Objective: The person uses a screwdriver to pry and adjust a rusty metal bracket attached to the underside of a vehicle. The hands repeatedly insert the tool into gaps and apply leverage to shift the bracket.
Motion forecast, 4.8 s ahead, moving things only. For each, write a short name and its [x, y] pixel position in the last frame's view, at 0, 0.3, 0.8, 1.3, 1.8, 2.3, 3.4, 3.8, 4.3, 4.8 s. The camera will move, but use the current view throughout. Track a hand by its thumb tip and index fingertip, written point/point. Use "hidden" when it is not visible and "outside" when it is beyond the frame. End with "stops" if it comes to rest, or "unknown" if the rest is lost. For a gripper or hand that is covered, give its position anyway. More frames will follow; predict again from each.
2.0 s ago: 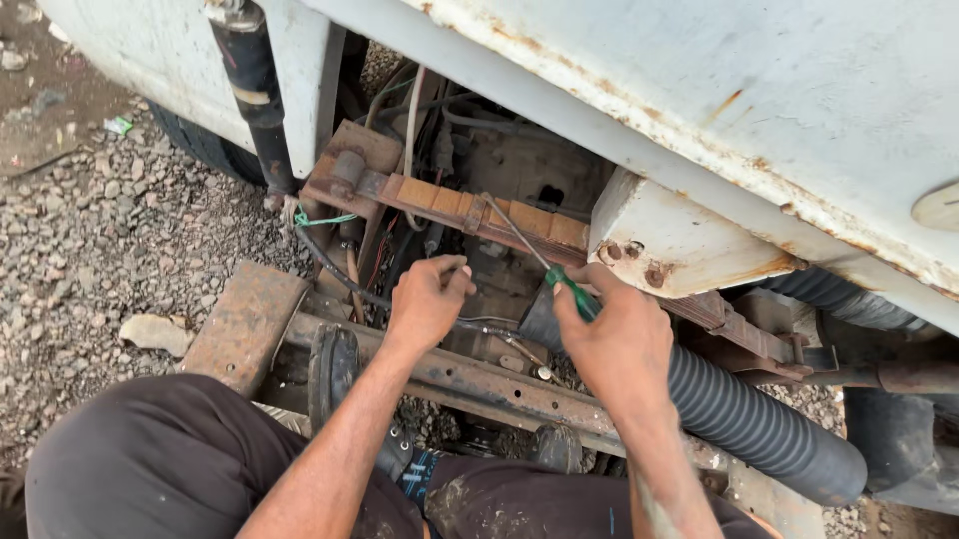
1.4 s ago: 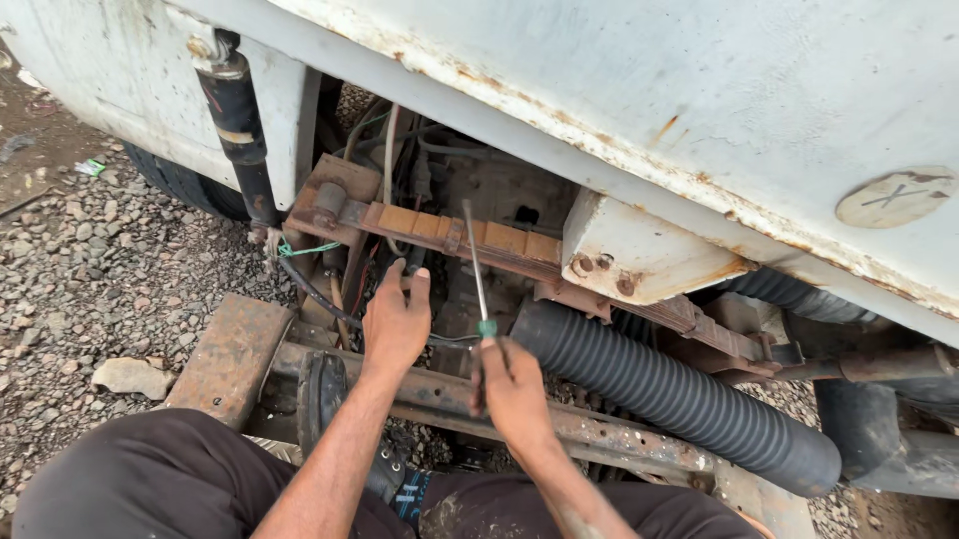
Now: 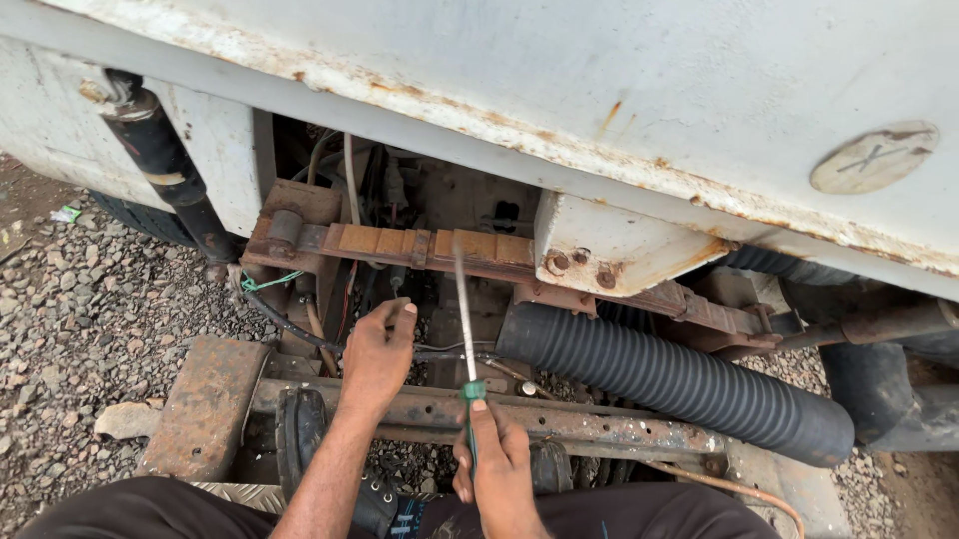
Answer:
green-handled flat screwdriver: [470, 359] [426, 388] [445, 378] [450, 374] [443, 373] [436, 392] [481, 366] [483, 332] [485, 348] [488, 369]
left hand: [410, 306]/[405, 302] [407, 311]/[406, 310] [420, 316]/[423, 335] [452, 348]/[447, 312] [450, 356]/[455, 366] [444, 337]/[454, 337] [474, 320]/[482, 288] [476, 286]/[483, 272] [478, 302]/[481, 287] [480, 308]/[483, 289]
right hand: [481, 401]/[461, 423] [435, 424]/[422, 452] [436, 419]/[422, 433] [438, 411]/[425, 429] [435, 407]/[418, 431] [439, 412]/[406, 451] [484, 323]/[467, 340] [482, 299]/[471, 321] [481, 306]/[479, 352] [485, 314]/[482, 364]

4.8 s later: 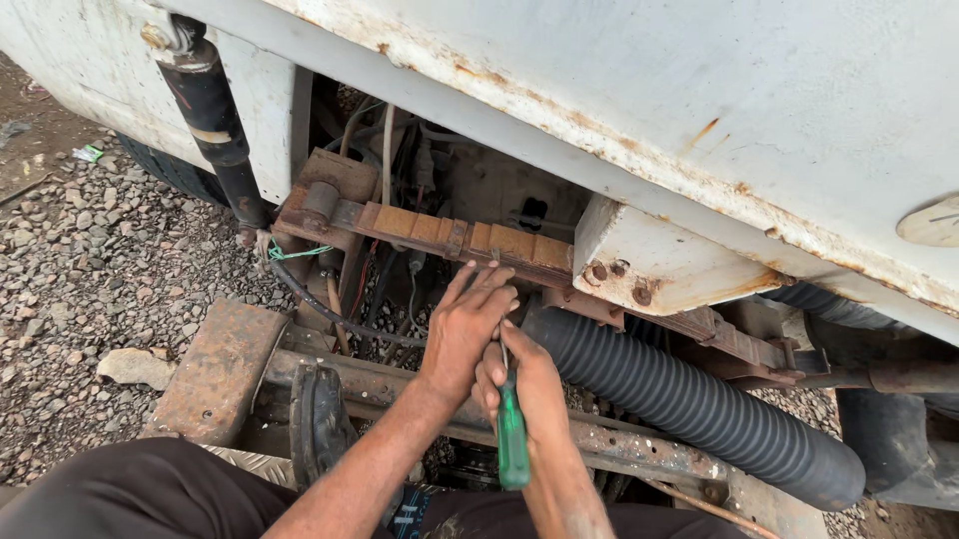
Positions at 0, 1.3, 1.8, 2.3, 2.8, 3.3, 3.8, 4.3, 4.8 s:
green-handled flat screwdriver: [506, 371] [490, 380] [483, 390] [492, 386] [507, 353] [504, 375] [504, 347] [508, 346] [505, 366]
left hand: [504, 307]/[511, 288] [497, 335]/[512, 313] [501, 342]/[509, 313] [506, 337]/[514, 307] [510, 317]/[526, 286] [515, 322]/[529, 297] [515, 320]/[532, 283] [508, 326]/[534, 275] [510, 332]/[534, 284]
right hand: [510, 315]/[502, 366] [505, 346]/[485, 360] [499, 347]/[475, 358] [505, 341]/[482, 348] [514, 316]/[496, 337] [523, 325]/[500, 354] [521, 311]/[500, 337] [520, 314]/[496, 319] [518, 320]/[494, 329]

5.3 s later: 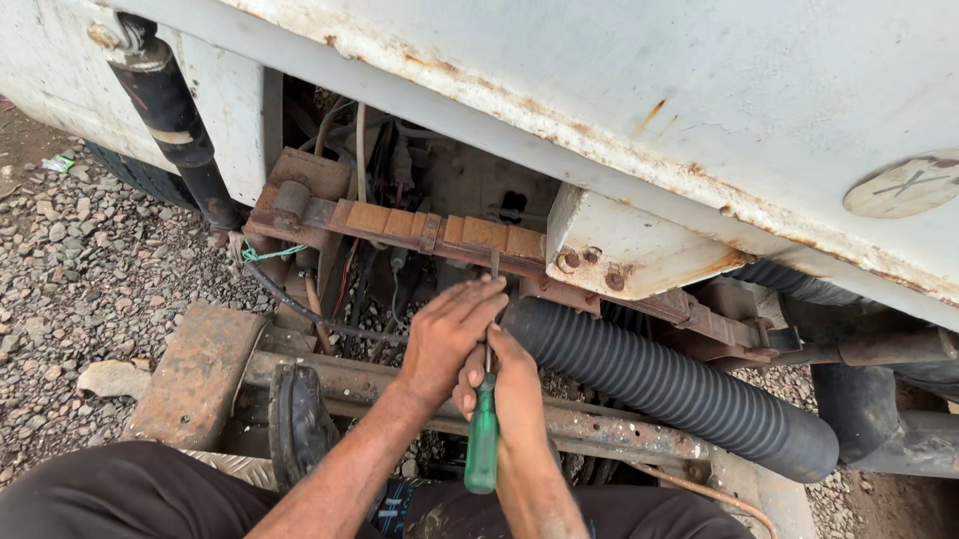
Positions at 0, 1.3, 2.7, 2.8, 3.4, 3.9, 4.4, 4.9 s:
green-handled flat screwdriver: [489, 370] [487, 341] [471, 356] [465, 356] [454, 343] [465, 320] [469, 335] [461, 357]
left hand: [492, 324]/[500, 296] [478, 303]/[488, 267] [438, 260]/[459, 278] [442, 264]/[462, 278] [464, 262]/[474, 273] [470, 249]/[473, 282] [465, 254]/[469, 287] [461, 272]/[458, 308]
right hand: [500, 328]/[476, 346] [494, 300]/[478, 323] [471, 325]/[452, 317] [465, 325]/[446, 325] [461, 308]/[451, 333] [470, 292]/[462, 319] [468, 300]/[464, 321] [461, 324]/[455, 351]

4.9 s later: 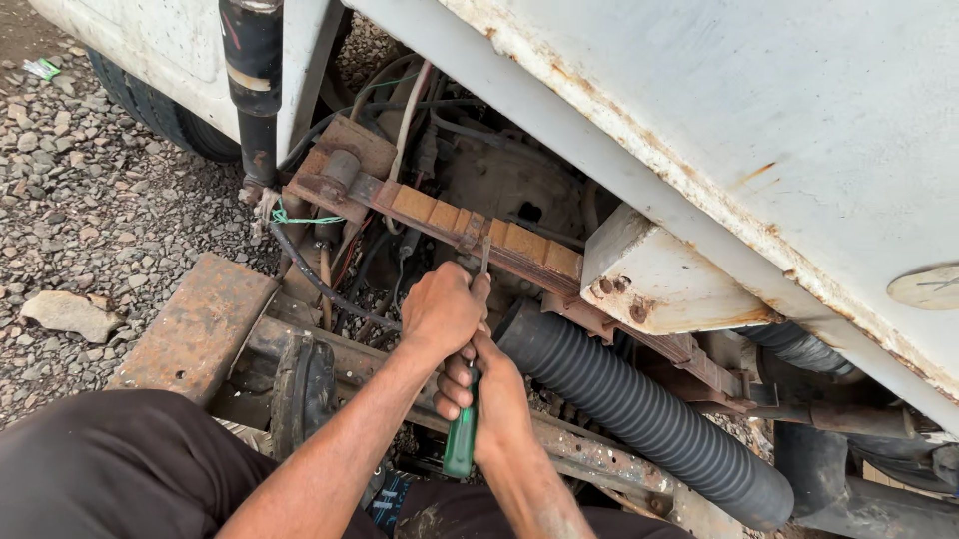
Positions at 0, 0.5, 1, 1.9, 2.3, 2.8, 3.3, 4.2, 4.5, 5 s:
green-handled flat screwdriver: [472, 359] [473, 389] [469, 362] [482, 319] [486, 319] [478, 317] [466, 342] [464, 342] [451, 329] [454, 330]
left hand: [486, 275]/[475, 310] [492, 309]/[472, 326] [484, 278]/[476, 312] [489, 267]/[485, 248] [492, 271]/[483, 249] [490, 275]/[481, 257] [484, 292]/[468, 282] [480, 288]/[468, 285] [472, 283]/[460, 283] [473, 286]/[458, 282]
right hand: [477, 327]/[469, 352] [485, 361]/[471, 382] [475, 353]/[445, 355] [485, 321]/[494, 286] [489, 318]/[494, 284] [483, 314]/[486, 285] [472, 343]/[476, 310] [476, 338]/[454, 350] [458, 324]/[439, 337] [463, 329]/[443, 339]

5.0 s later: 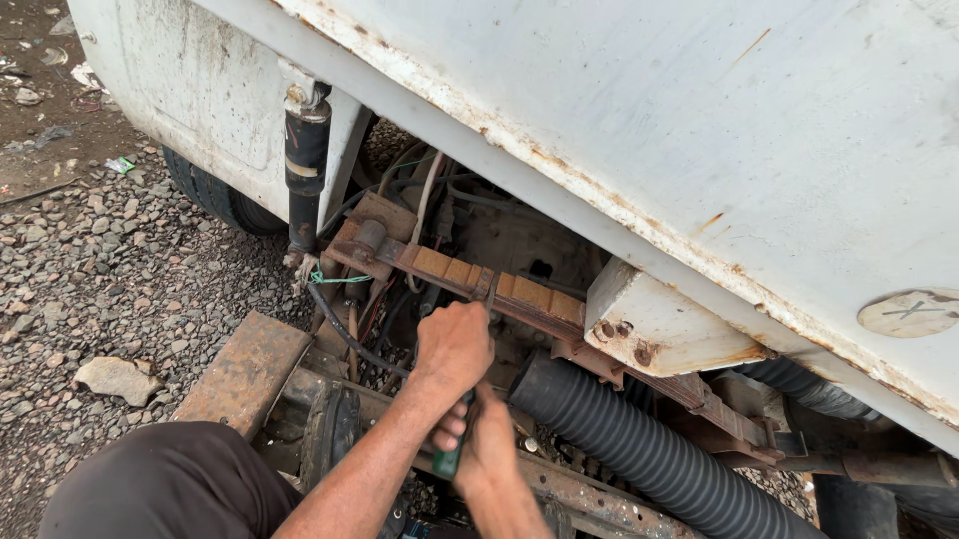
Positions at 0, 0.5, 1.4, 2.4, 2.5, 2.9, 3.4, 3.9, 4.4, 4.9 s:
green-handled flat screwdriver: [469, 377] [480, 384] [649, 434] [907, 510] [893, 517] [710, 480] [555, 441] [470, 425] [452, 408] [439, 372]
left hand: [486, 335]/[473, 333] [459, 292]/[443, 301] [432, 344]/[418, 333] [246, 385]/[329, 348] [242, 377]/[323, 346] [231, 362]/[291, 344] [508, 377]/[527, 329] [478, 387]/[494, 342] [471, 369]/[487, 321] [458, 326]/[463, 289]
right hand: [478, 376]/[459, 386] [476, 393]/[451, 407] [657, 476]/[632, 458] outside outside [733, 525]/[740, 511] [547, 422]/[544, 448] [475, 408]/[462, 440] [428, 445]/[430, 414] [413, 399]/[419, 382]

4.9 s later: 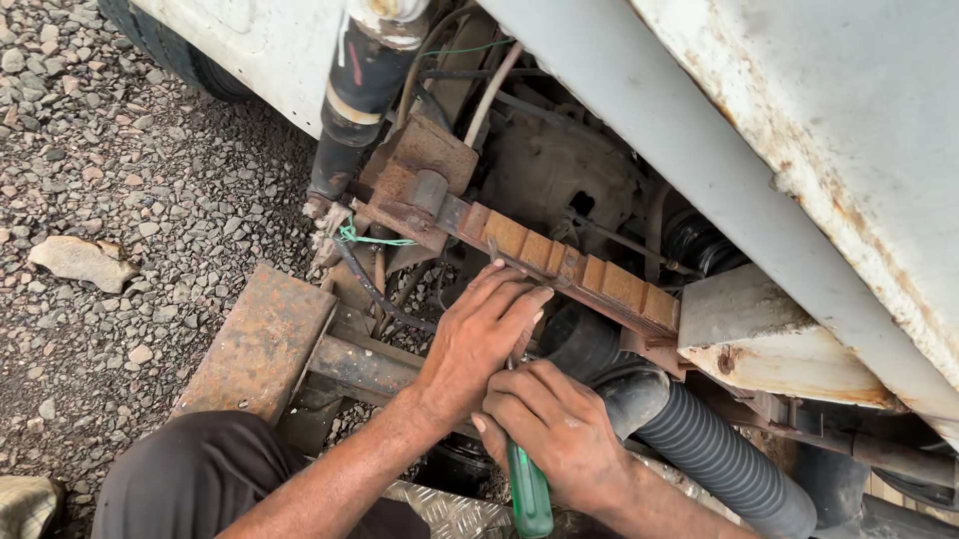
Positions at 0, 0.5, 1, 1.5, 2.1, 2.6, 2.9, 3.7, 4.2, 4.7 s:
green-handled flat screwdriver: [512, 389] [488, 381] [476, 342] [485, 358] [479, 345] [479, 373] [481, 370] [482, 343] [474, 362] [465, 341]
left hand: [532, 326]/[544, 283] [525, 304]/[522, 287] [512, 291]/[511, 271] [506, 311]/[508, 286] [507, 294]/[500, 282] [505, 302]/[497, 292] [507, 309]/[500, 289] [505, 326]/[503, 279] [507, 308]/[504, 277] [507, 301]/[499, 281]
right hand: [481, 417]/[492, 403] [444, 404]/[469, 396] [439, 378]/[462, 365] [453, 378]/[472, 367] [450, 383]/[462, 369] [449, 388]/[470, 387] [450, 391]/[475, 390] [447, 366]/[470, 369] [438, 368]/[459, 372] [425, 366]/[439, 356]

